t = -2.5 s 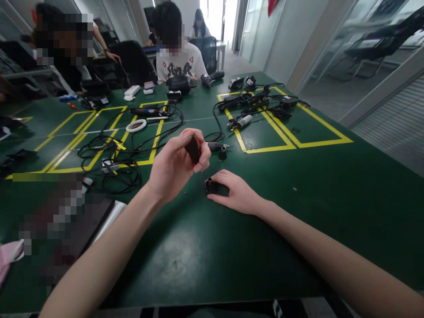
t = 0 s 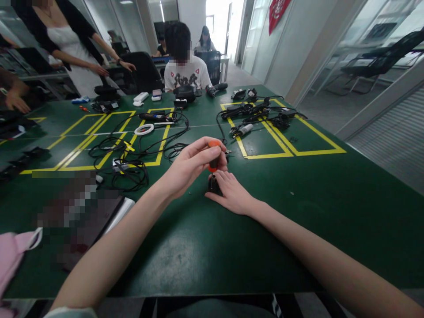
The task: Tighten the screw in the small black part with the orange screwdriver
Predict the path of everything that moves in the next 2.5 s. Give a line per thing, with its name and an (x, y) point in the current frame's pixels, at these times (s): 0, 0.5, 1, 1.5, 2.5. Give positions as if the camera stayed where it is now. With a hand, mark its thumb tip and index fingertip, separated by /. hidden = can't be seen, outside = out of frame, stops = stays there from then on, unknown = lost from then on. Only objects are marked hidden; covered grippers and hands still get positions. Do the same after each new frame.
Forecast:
left hand: (223, 147)/(223, 152) (226, 148)/(225, 152) (224, 147)/(224, 152) (223, 143)/(223, 151) (219, 159)/(224, 136)

